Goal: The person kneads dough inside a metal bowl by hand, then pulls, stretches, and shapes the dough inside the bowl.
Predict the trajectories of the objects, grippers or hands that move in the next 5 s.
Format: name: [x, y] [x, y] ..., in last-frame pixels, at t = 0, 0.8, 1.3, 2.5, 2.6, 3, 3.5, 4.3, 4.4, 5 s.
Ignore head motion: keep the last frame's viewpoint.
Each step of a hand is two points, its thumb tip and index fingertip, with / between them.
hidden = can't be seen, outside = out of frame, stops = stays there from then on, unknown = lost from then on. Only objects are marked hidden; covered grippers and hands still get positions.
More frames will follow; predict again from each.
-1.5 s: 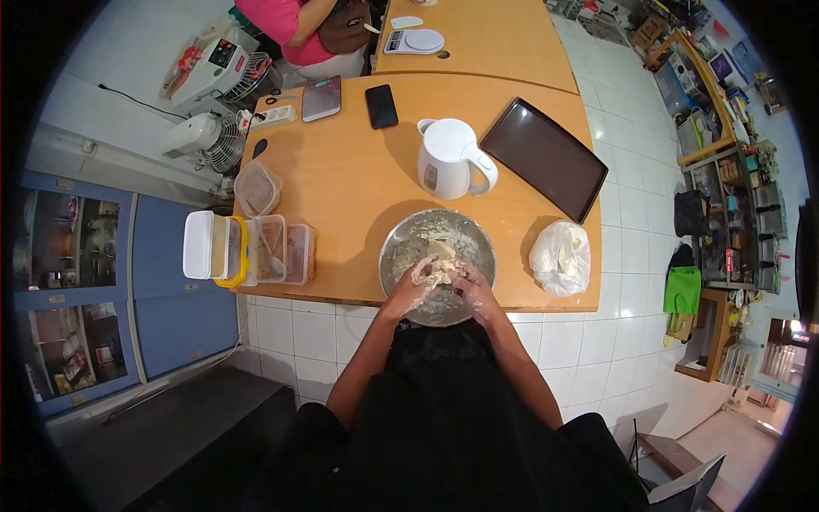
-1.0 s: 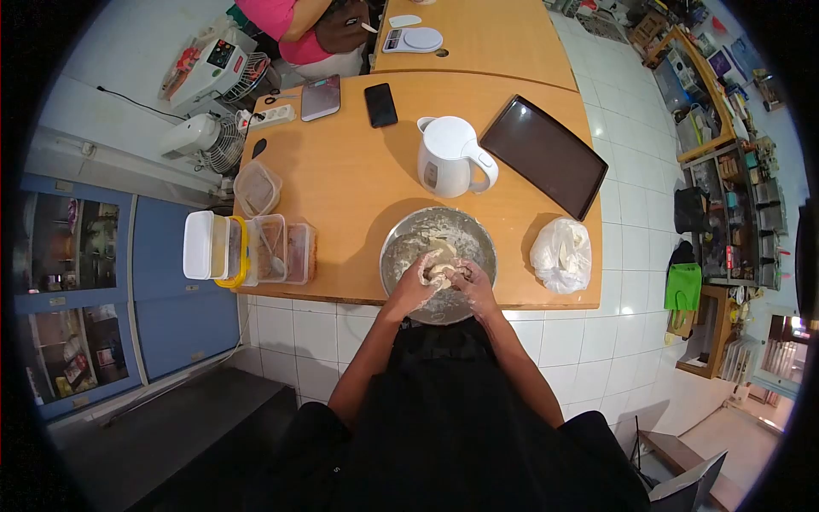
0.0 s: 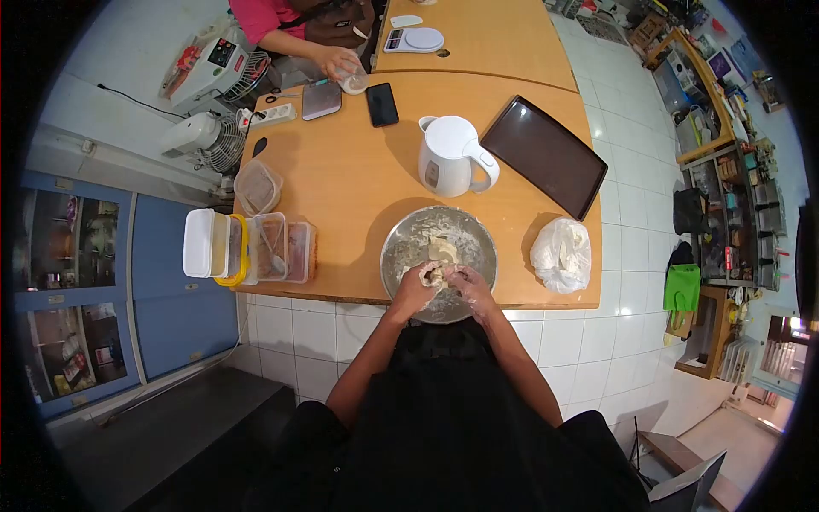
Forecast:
left hand: [439, 282]/[441, 264] [446, 283]/[440, 254] [439, 285]/[438, 252] [439, 283]/[428, 247] [438, 283]/[430, 248] [434, 281]/[430, 248] [436, 278]/[438, 265] [440, 283]/[440, 261] stops
right hand: [449, 272]/[446, 271] [452, 274]/[449, 269] [450, 273]/[448, 275] [458, 266]/[451, 265] [460, 264]/[451, 265] [451, 271]/[448, 268] [453, 272]/[449, 269] [453, 273]/[447, 272] [455, 272]/[449, 272] [465, 269]/[457, 267]

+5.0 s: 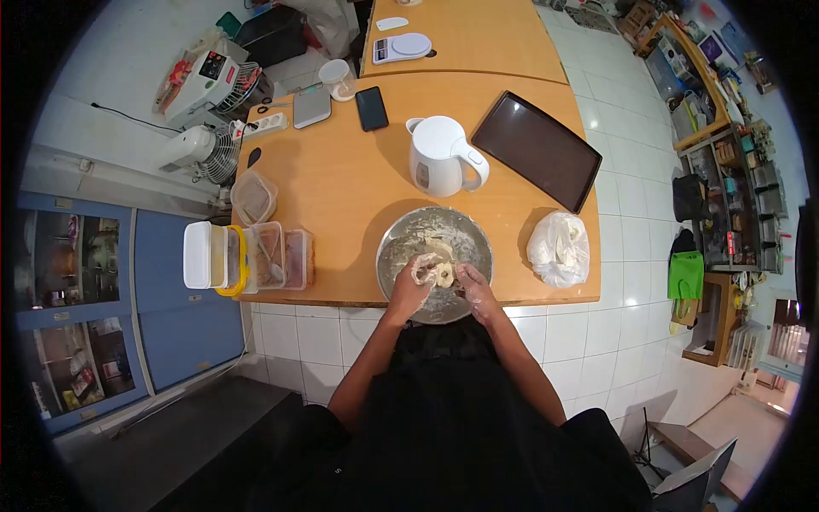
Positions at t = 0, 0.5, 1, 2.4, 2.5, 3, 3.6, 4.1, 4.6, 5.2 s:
right hand: [459, 268]/[451, 266] [449, 271]/[446, 268] [443, 278]/[443, 268] [438, 277]/[439, 273] [438, 277]/[439, 275] [443, 276]/[444, 273] stops

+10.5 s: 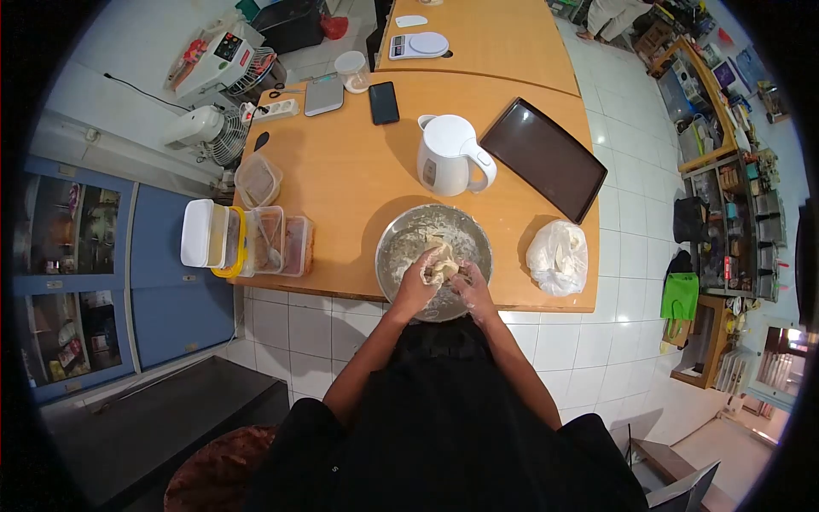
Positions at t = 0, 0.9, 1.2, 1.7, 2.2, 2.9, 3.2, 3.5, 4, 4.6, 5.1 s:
left hand: [440, 278]/[437, 250] [433, 276]/[434, 256] [433, 274]/[430, 249] [433, 277]/[427, 247] [430, 277]/[432, 250] [435, 275]/[434, 258] [429, 271]/[432, 254] [429, 271]/[427, 250] [436, 279]/[431, 257] [430, 279]/[431, 258] [425, 287]/[427, 255]
right hand: [450, 275]/[454, 264] [448, 267]/[442, 267] [442, 268]/[442, 263] [442, 269]/[439, 270] [444, 269]/[441, 274] [449, 262]/[441, 266] [443, 266]/[440, 266] [443, 267]/[439, 266] [442, 274]/[441, 270] [446, 270]/[438, 271] [449, 265]/[436, 260]

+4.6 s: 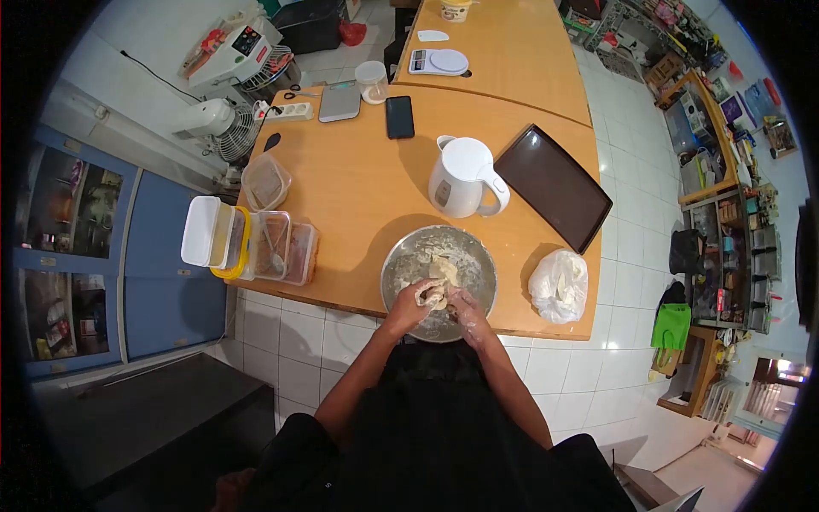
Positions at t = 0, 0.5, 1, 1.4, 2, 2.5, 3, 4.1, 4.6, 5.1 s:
pale sticky dough: [435, 294] [438, 294] [439, 294] [442, 283] [439, 292] [441, 290] [441, 294] [444, 280] stops
left hand: [436, 300]/[438, 279] [431, 308]/[436, 277] [439, 314]/[442, 288] [437, 289]/[444, 278] [439, 301]/[439, 281] [436, 299]/[435, 281] [436, 302]/[437, 279] [440, 300]/[443, 270] [443, 303]/[441, 278] [428, 283]/[437, 272]
right hand: [452, 292]/[443, 292] [456, 288]/[443, 281] [460, 284]/[444, 276] [460, 282]/[446, 273] [454, 288]/[450, 281] [451, 293]/[450, 283] [464, 285]/[443, 278] [453, 280]/[452, 276] [459, 282]/[447, 282] [470, 279]/[450, 271]

